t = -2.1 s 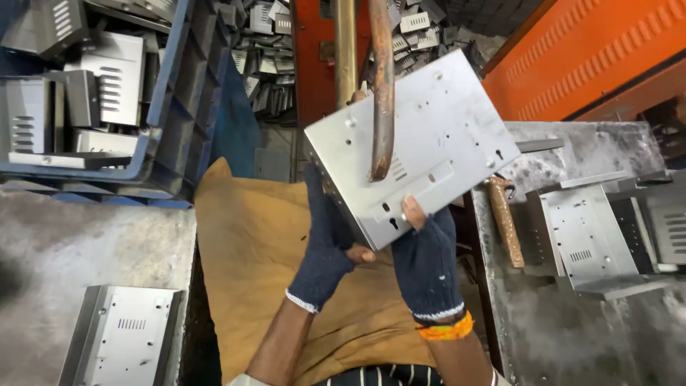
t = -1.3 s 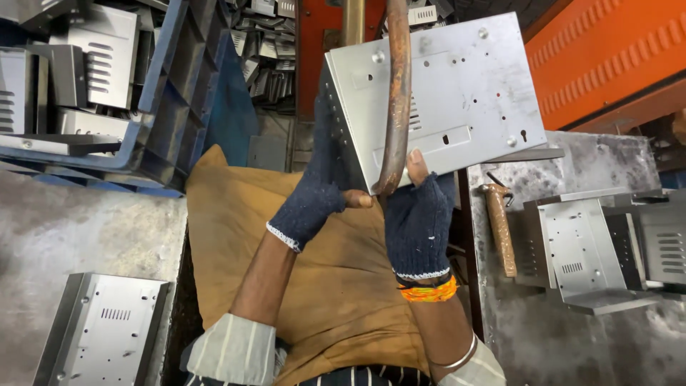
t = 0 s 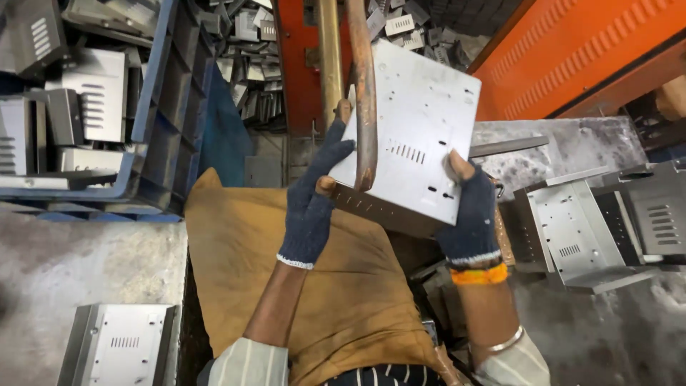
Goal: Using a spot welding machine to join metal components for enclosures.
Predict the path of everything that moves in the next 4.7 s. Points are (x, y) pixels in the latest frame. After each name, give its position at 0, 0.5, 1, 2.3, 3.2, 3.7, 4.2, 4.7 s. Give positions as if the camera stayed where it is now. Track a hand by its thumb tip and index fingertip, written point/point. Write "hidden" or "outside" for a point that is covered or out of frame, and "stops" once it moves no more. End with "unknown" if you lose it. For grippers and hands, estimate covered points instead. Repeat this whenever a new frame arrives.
vented metal enclosure with side panels: (407, 139) (408, 112) (419, 109) (382, 108) (363, 101) (413, 175) (428, 170) (416, 143)
left hand: (330, 177)/(347, 148) (333, 179)/(348, 150) (343, 187)/(356, 163) (330, 203)/(321, 172) (306, 182)/(291, 160) (361, 187)/(336, 134) (358, 204)/(340, 130) (352, 183)/(335, 118)
right hand: (460, 156)/(436, 144) (451, 141)/(437, 117) (458, 143)/(445, 112) (430, 123)/(421, 101) (418, 130)/(402, 115) (394, 152)/(408, 175) (394, 156)/(406, 176) (377, 146)/(395, 158)

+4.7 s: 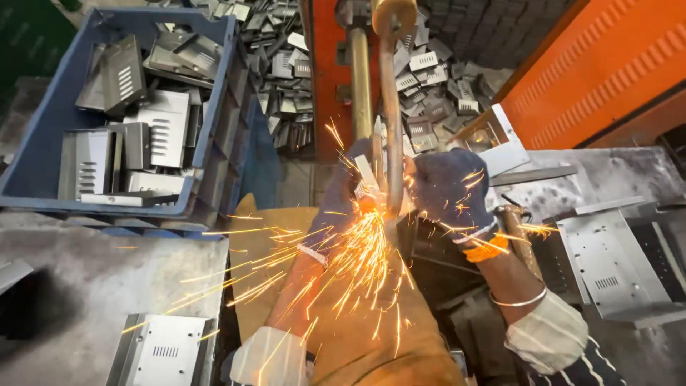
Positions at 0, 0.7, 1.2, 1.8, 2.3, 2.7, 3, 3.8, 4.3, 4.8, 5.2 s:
vented metal enclosure with side panels: (439, 166) (367, 245) (333, 168) (328, 163) (333, 168) (413, 258) (627, 274) (306, 178) (337, 165) (390, 247) outside
left hand: (381, 200)/(366, 143) (336, 216)/(326, 246) (361, 169)/(336, 173) (362, 175)/(343, 169) (367, 169)/(353, 163) (447, 250)/(430, 264) (592, 345)/(608, 308) (343, 227)/(352, 190) (351, 182)/(353, 176) (417, 295)/(424, 261) (585, 347)/(632, 309)
right hand: (404, 168)/(420, 180) (459, 223)/(454, 210) (390, 216)/(413, 161) (396, 214)/(408, 164) (411, 188)/(412, 151) (491, 220)/(457, 237) outside/(673, 298) (429, 190)/(414, 168) (433, 191)/(414, 165) (478, 231)/(457, 228) (679, 264)/(679, 286)

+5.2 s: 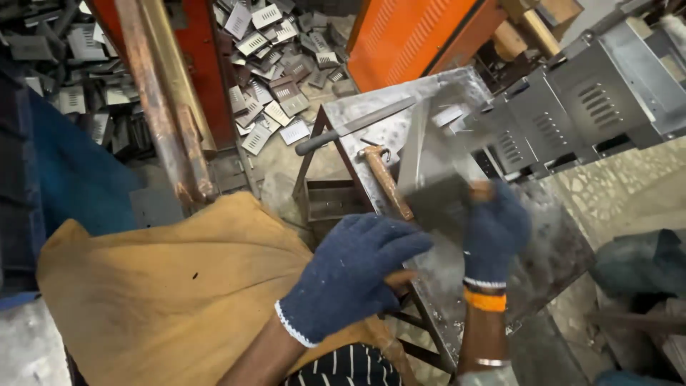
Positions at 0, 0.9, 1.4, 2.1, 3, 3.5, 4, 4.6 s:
vented metal enclosure with side panels: (450, 166) (437, 179) stops
perforated metal enclosure base: outside outside outside outside (281, 149) (116, 201) (160, 229) (106, 220)
small louvered metal side panel: outside outside outside outside (93, 345) (135, 244) (197, 247) (172, 232)
left hand: (410, 286)/(432, 240) (164, 281)/(158, 251) outside outside (82, 326)/(129, 289) (106, 253)/(166, 232) (151, 237)/(193, 230) (200, 267)/(134, 206)
right hand: (472, 175)/(478, 192) (184, 268)/(175, 258) outside outside/(63, 377) (333, 171)/(321, 157) (268, 203)/(260, 182) (257, 239)/(260, 214) (256, 221)/(256, 195)

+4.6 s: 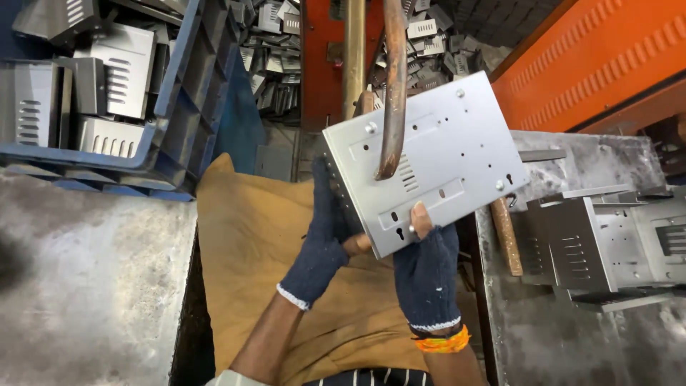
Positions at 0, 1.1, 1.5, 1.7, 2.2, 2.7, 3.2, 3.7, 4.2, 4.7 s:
perforated metal enclosure base: (427, 163) (418, 106) (412, 106) (422, 104) (426, 121) (434, 121) (445, 113) (441, 93) (418, 83) (438, 94)
small louvered metal side panel: (343, 191) (346, 129) (345, 129) (351, 126) (354, 172) (402, 209) (406, 208) hidden hidden hidden
left hand: (367, 228)/(320, 158) (369, 162)/(327, 97) (365, 163)/(327, 97) (368, 164)/(331, 98) (337, 154)/(317, 104) (356, 171)/(375, 151) (362, 178)/(376, 161) (370, 176)/(380, 164) (387, 188)/(381, 164) (373, 193)/(347, 151)
right hand: (424, 209)/(421, 187) (396, 168)/(415, 140) (417, 159)/(413, 146) (424, 156)/(420, 140) (433, 171)/(432, 144) (460, 161)/(454, 138) (462, 165)/(467, 147) (470, 131)/(455, 108) (456, 103)/(440, 84) (458, 126)/(443, 101)

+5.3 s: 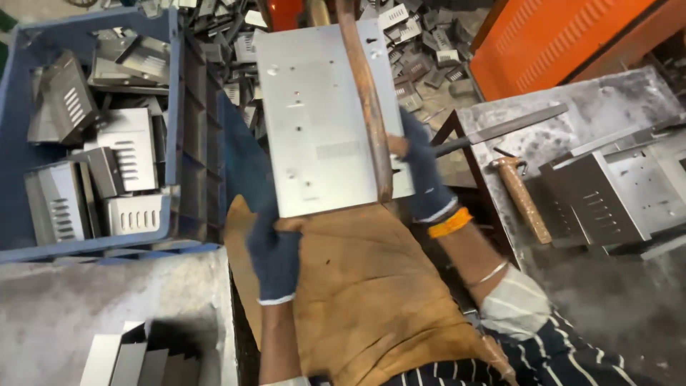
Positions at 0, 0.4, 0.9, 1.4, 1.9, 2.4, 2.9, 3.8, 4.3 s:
perforated metal enclosure base: (332, 118) (352, 116) (370, 205) (405, 163) (390, 166) (381, 156) (359, 145) (352, 136) (388, 125)
small louvered metal side panel: hidden (360, 202) (333, 206) (331, 191) (338, 202) (336, 207) (350, 218) (343, 213) (325, 171)
wooden-handled hammer: (522, 199) (522, 199) (522, 199) (522, 199) (513, 202) (479, 210) (435, 261) (436, 241) (506, 195)
left hand: (301, 222)/(288, 196) (312, 204)/(298, 179) (336, 179)/(315, 157) (349, 201)/(325, 156) (352, 202)/(328, 176) (346, 202)/(328, 192) (353, 210)/(335, 210) (346, 208)/(329, 205) (330, 173)/(292, 143)
right hand: (379, 138)/(369, 119) (403, 136)/(388, 119) (401, 161)/(396, 148) (383, 150)/(407, 173) (488, 199)/(505, 185) (462, 200)/(476, 198) (437, 267)/(433, 227) (432, 224)/(414, 230) (497, 196)/(509, 169)

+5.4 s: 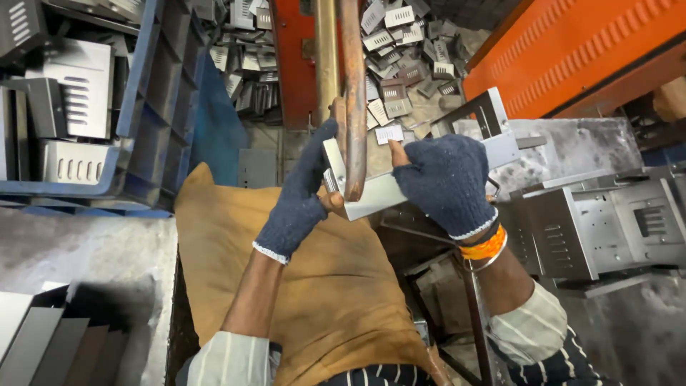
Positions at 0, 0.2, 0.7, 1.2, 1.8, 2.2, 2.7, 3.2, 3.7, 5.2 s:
perforated metal enclosure base: (423, 166) (420, 164) (416, 153) (337, 243) (254, 144) (251, 145) (254, 146) (271, 147) (313, 246) hidden
small louvered metal side panel: (334, 174) (332, 175) (330, 167) (341, 169) (356, 173) (353, 174) (359, 176) (363, 177) (404, 239) hidden
left hand: (346, 201)/(333, 124) (342, 203)/(330, 136) (333, 162)/(320, 124) (270, 229)/(271, 252) (309, 150)/(274, 158) (302, 144)/(279, 150) (302, 161)/(285, 156) (316, 153)/(293, 153) (367, 247)/(347, 247) (285, 245)/(279, 218)
right hand: (391, 148)/(413, 171) (392, 146)/(416, 170) (381, 140)/(402, 164) (416, 226)/(408, 213) (332, 203)/(359, 139) (344, 205)/(361, 144) (347, 206)/(359, 149) (358, 192)/(362, 144) (415, 265)/(407, 186) (308, 254)/(294, 248)

